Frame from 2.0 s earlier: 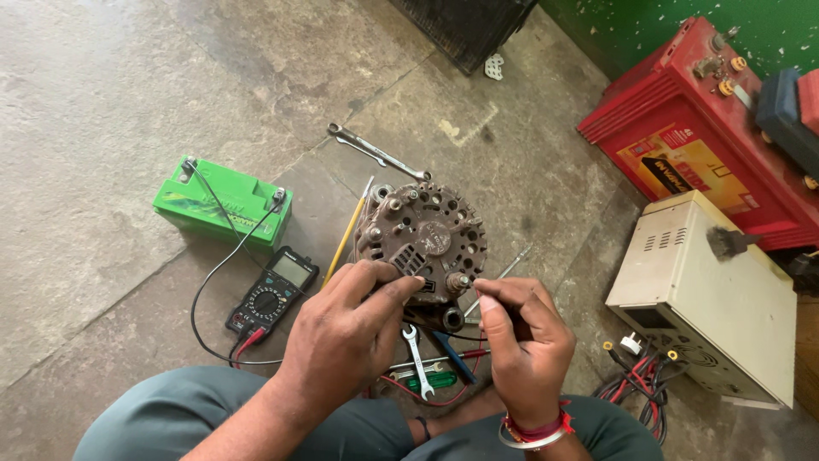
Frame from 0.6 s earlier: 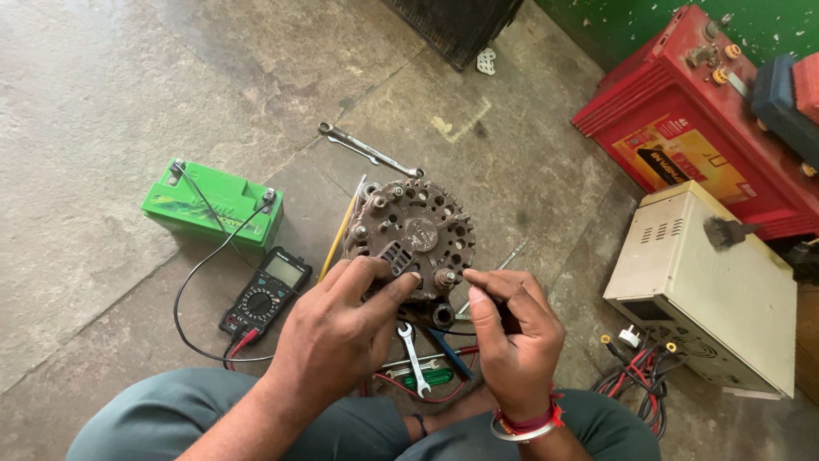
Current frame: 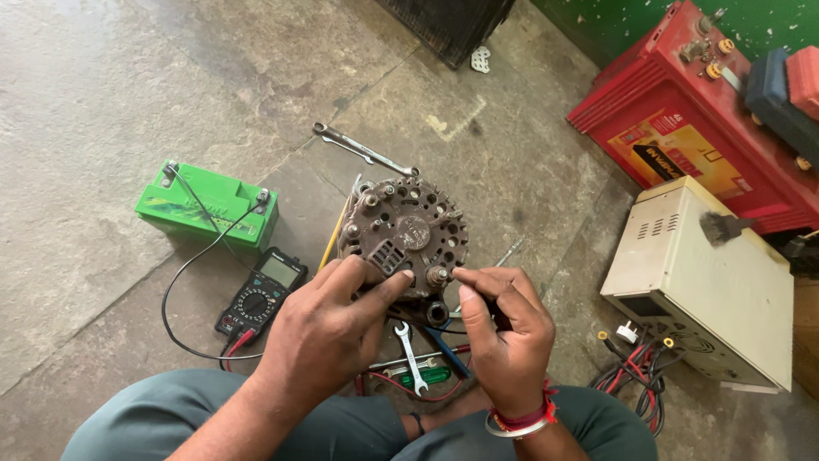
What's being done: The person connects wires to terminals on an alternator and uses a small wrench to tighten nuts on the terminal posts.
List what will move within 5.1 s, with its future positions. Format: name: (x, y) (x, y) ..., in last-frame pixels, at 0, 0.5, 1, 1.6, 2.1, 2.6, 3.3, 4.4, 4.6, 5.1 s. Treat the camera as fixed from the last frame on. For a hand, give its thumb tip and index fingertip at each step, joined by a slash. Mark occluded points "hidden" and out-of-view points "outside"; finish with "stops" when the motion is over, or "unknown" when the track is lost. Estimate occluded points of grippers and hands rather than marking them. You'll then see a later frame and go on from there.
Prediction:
thin black wire with bare end: (164, 307) (162, 307) (172, 309) (166, 312) (166, 314) (165, 314) (165, 318) (153, 329) (161, 327) (141, 333)
long black wire with bare end: (445, 330) (446, 328) (445, 328) (442, 327) (441, 328) (439, 335) (439, 336) (314, 321) (313, 323) (353, 316)
left hand: (382, 314)/(405, 275) (381, 310)/(405, 275) (380, 306)/(406, 272) (382, 307)/(403, 276) (375, 307)/(403, 276) (374, 307)/(402, 276) (375, 310)/(396, 279) (310, 250)/(320, 227) (303, 237)/(310, 227) (323, 258)/(325, 256)
right hand: (466, 291)/(463, 271) (471, 287)/(468, 270) (471, 286)/(467, 269) (464, 290)/(458, 273) (465, 284)/(462, 267) (459, 294)/(454, 276) (462, 293)/(463, 274) (470, 298)/(473, 282) (435, 298)/(454, 267) (466, 267)/(472, 242)

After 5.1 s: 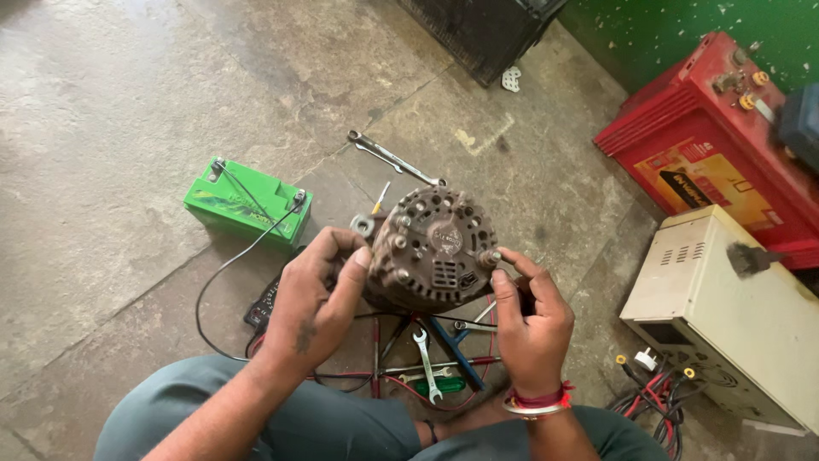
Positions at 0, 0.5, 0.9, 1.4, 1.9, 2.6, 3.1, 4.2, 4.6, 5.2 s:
thin black wire with bare end: (197, 310) (199, 295) (208, 291) (204, 288) (205, 289) (203, 290) (203, 288) stops
long black wire with bare end: (384, 314) (447, 312) (457, 309) (458, 306) (459, 307) (458, 308) (459, 314) (456, 307) stops
left hand: (364, 254)/(364, 253) (404, 292)/(407, 278) (398, 295)/(413, 262) (404, 305)/(413, 290) stops
right hand: (496, 274)/(503, 250) (540, 287)/(515, 266) (530, 262)/(533, 239) (520, 258)/(515, 243) (520, 256)/(514, 242) (517, 255)/(514, 239) (521, 264)/(519, 250) (515, 257)/(515, 245) (515, 255)/(515, 241) (514, 254)/(510, 240)

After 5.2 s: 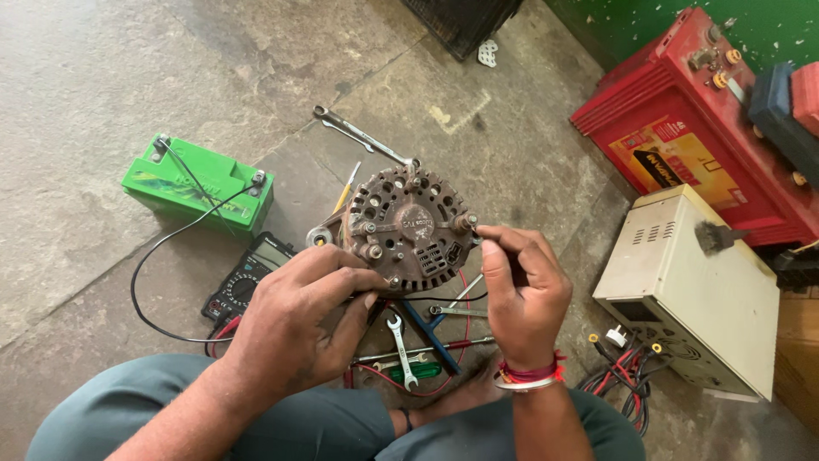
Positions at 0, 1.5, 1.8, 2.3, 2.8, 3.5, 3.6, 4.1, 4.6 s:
thin black wire with bare end: (132, 286) (141, 297) (174, 304) (181, 307) (173, 310) (169, 319) (161, 317) (187, 328) (182, 328)
long black wire with bare end: (430, 298) (429, 301) (428, 301) (410, 302) (396, 302) (353, 296) stops
left hand: (367, 303)/(379, 287) (378, 297)/(369, 283) (375, 290)/(374, 287) (346, 273)/(356, 265) (348, 269)/(361, 262) (396, 359)/(400, 361) (394, 366)/(399, 363) (386, 358)/(385, 361) (381, 352)/(379, 356)
right hand: (489, 243)/(485, 228) (490, 251)/(497, 238) (491, 251)/(496, 238) (500, 255)/(499, 231) (517, 272)/(509, 265) (403, 357)/(404, 333) (401, 362)/(404, 348) (406, 335)/(417, 333) (398, 356)/(407, 332)

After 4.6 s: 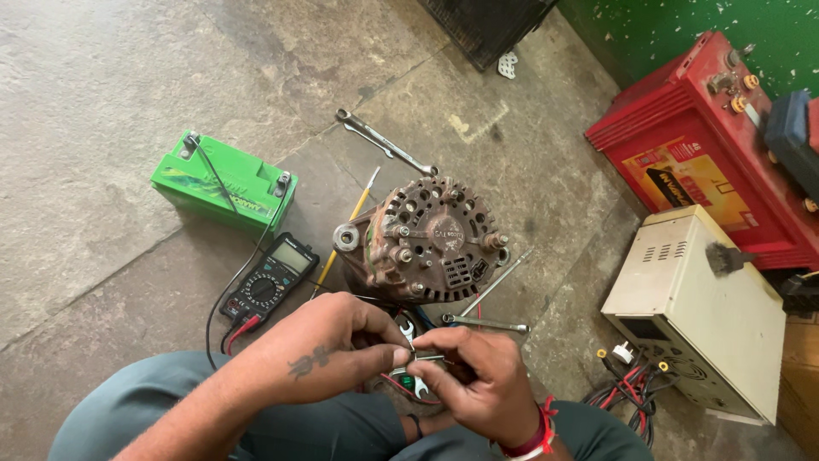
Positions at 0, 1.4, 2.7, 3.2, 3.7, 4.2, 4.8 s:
thin black wire with bare end: (207, 328) (207, 314) (203, 267) (193, 262) stops
long black wire with bare end: (375, 300) (347, 381) (338, 316) (333, 307) stops
left hand: (401, 359)/(398, 363) (376, 329)/(374, 319) (423, 173)/(422, 160) (420, 197)/(423, 189) stops
right hand: (415, 363)/(425, 340) (467, 334)/(464, 343) (540, 253)/(530, 237) (527, 271)/(515, 258) (527, 269)/(516, 260) (527, 267)/(518, 256) (534, 263)/(525, 254)

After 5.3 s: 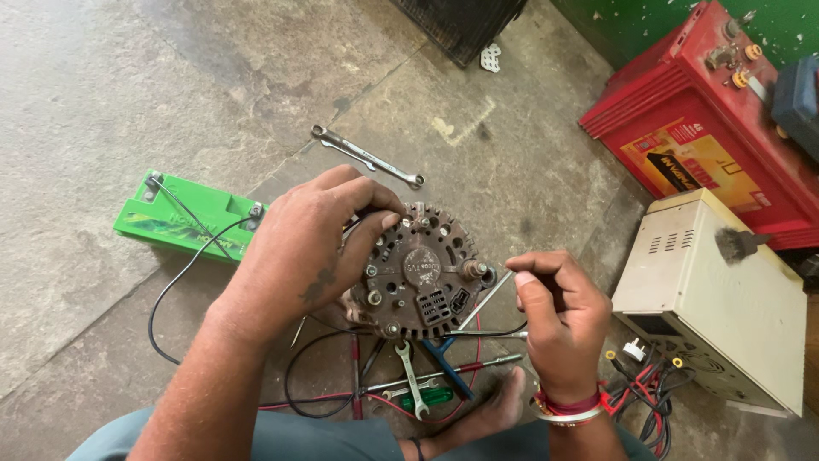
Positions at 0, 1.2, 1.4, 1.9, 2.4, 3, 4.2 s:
thin black wire with bare end: (150, 323) (136, 325) (175, 315) (277, 291) (293, 275) (357, 194) (361, 221)
long black wire with bare end: (320, 338) (322, 338) (323, 337) (315, 343) (436, 231) (337, 331) (330, 335)
left hand: (391, 219)/(392, 209) (345, 205)/(344, 193) (358, 218)/(358, 206) (496, 369)/(505, 347) (487, 301)/(489, 278) (344, 208)/(346, 185) (387, 222)/(380, 207)
right hand: (524, 275)/(513, 265) (530, 260)/(513, 253) (537, 258)/(520, 249) (551, 296)/(526, 278) (467, 322)/(486, 285) (532, 282)/(526, 262) (506, 280)/(504, 265)

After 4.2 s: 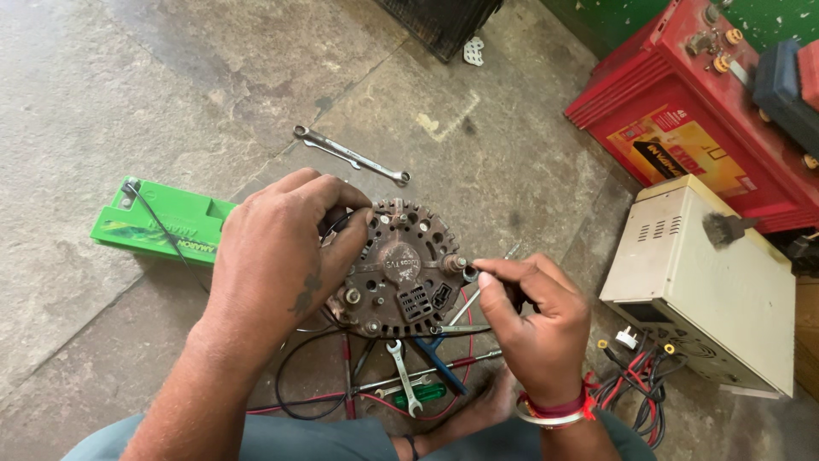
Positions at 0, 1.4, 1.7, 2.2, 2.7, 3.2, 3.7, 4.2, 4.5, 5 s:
thin black wire with bare end: (338, 224) (193, 341) (206, 318) (241, 257) (245, 299) (245, 294) (362, 217) (295, 220) (175, 307) (229, 264)
long black wire with bare end: (312, 339) (313, 335) (345, 330) (497, 368) (501, 320) (471, 292) (309, 340) (325, 335) (320, 328) (333, 310)
left hand: (365, 224)/(357, 209) (386, 241)/(377, 222) (389, 244)/(382, 227) (437, 323)/(462, 299) (472, 355)/(473, 338) (454, 317)/(464, 300) (324, 234)/(349, 215) (276, 221)/(272, 211) (270, 311)/(281, 307) (295, 269)/(287, 268)
right hand: (488, 279)/(485, 263) (477, 281)/(475, 259) (484, 279)/(479, 260) (540, 350)/(534, 336) (524, 314)/(532, 293) (463, 324)/(465, 275) (519, 277)/(508, 257) (496, 245)/(492, 242) (437, 227)/(434, 234) (399, 216)/(395, 219)

